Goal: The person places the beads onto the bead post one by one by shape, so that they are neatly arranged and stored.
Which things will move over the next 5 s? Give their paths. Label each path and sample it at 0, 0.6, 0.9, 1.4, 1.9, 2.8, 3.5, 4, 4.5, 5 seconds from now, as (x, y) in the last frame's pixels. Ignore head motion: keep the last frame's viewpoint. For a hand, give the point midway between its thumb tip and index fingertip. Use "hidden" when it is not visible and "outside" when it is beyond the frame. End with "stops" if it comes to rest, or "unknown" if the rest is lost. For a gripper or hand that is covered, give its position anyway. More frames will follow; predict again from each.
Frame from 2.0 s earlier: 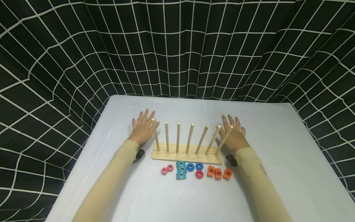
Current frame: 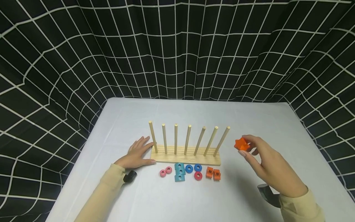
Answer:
orange star bead: (242, 145) (233, 125) (229, 127) (224, 136) (220, 145) (215, 154) stops
orange star bead: (217, 175) (217, 175) (217, 175) (217, 175) (217, 175) (217, 175) (217, 175) (216, 176) (216, 176) (219, 160)
right hand: (245, 146) (235, 127) (232, 128) (225, 138) (222, 148) (218, 157) (222, 171) (217, 177) (218, 177) (221, 161)

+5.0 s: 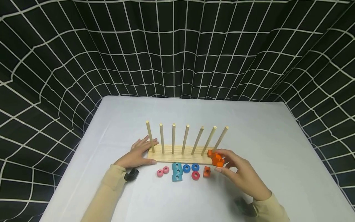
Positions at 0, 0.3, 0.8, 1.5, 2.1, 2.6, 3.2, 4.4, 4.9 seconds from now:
orange star bead: (217, 160) (224, 148) (231, 129) (223, 133) (218, 145) (214, 150) stops
orange star bead: (206, 172) (206, 172) (206, 172) (206, 172) (206, 172) (206, 172) (206, 172) (206, 171) (209, 161)
right hand: (219, 161) (225, 149) (231, 128) (224, 136) (221, 147) (218, 153) (218, 154) (204, 171) (210, 160)

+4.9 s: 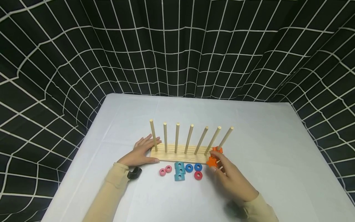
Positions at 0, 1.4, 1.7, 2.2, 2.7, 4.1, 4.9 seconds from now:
orange star bead: (212, 162) (234, 126) (230, 131) (226, 137) (221, 145) stops
right hand: (213, 161) (236, 128) (233, 131) (230, 138) (225, 147) (208, 175) (188, 179)

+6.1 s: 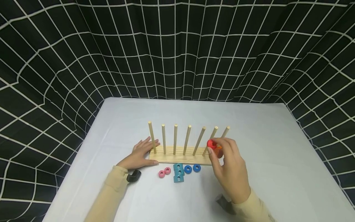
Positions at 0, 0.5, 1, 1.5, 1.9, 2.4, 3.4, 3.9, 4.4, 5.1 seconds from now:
red ring bead: (211, 144) (216, 128) (214, 131) (209, 141) (207, 146) (204, 151) (203, 154) stops
blue ring bead: (197, 168) (197, 168) (197, 168) (197, 168) (197, 168) (197, 168) (197, 168) (196, 170) (198, 163) (217, 126)
right hand: (214, 145) (219, 129) (218, 133) (213, 143) (210, 148) (208, 156) (201, 166) (198, 172) (201, 166) (221, 130)

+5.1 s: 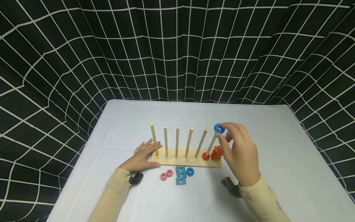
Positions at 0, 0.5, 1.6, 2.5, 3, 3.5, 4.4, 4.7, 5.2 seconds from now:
blue ring bead: (219, 128) (217, 133) (207, 150) (206, 155) stops
blue ring bead: (190, 171) (190, 171) (190, 171) (190, 171) (189, 173) (191, 170) (220, 130) (217, 131) (212, 140)
right hand: (223, 132) (221, 135) (211, 155) (201, 165) (194, 174) (194, 171) (222, 132) (220, 133) (215, 143)

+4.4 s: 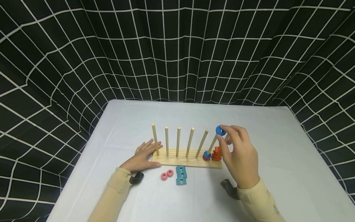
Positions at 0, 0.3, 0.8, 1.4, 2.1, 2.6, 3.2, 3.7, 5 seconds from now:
blue ring bead: (221, 130) (218, 132) (213, 140) (208, 153) stops
teal block bead: (181, 169) (181, 169) (181, 169) (181, 169) (181, 169) (181, 169) (179, 170) (183, 173) (204, 134)
right hand: (223, 133) (221, 134) (216, 144) (213, 152) (210, 158) (191, 169) (185, 171) (188, 174) (210, 140)

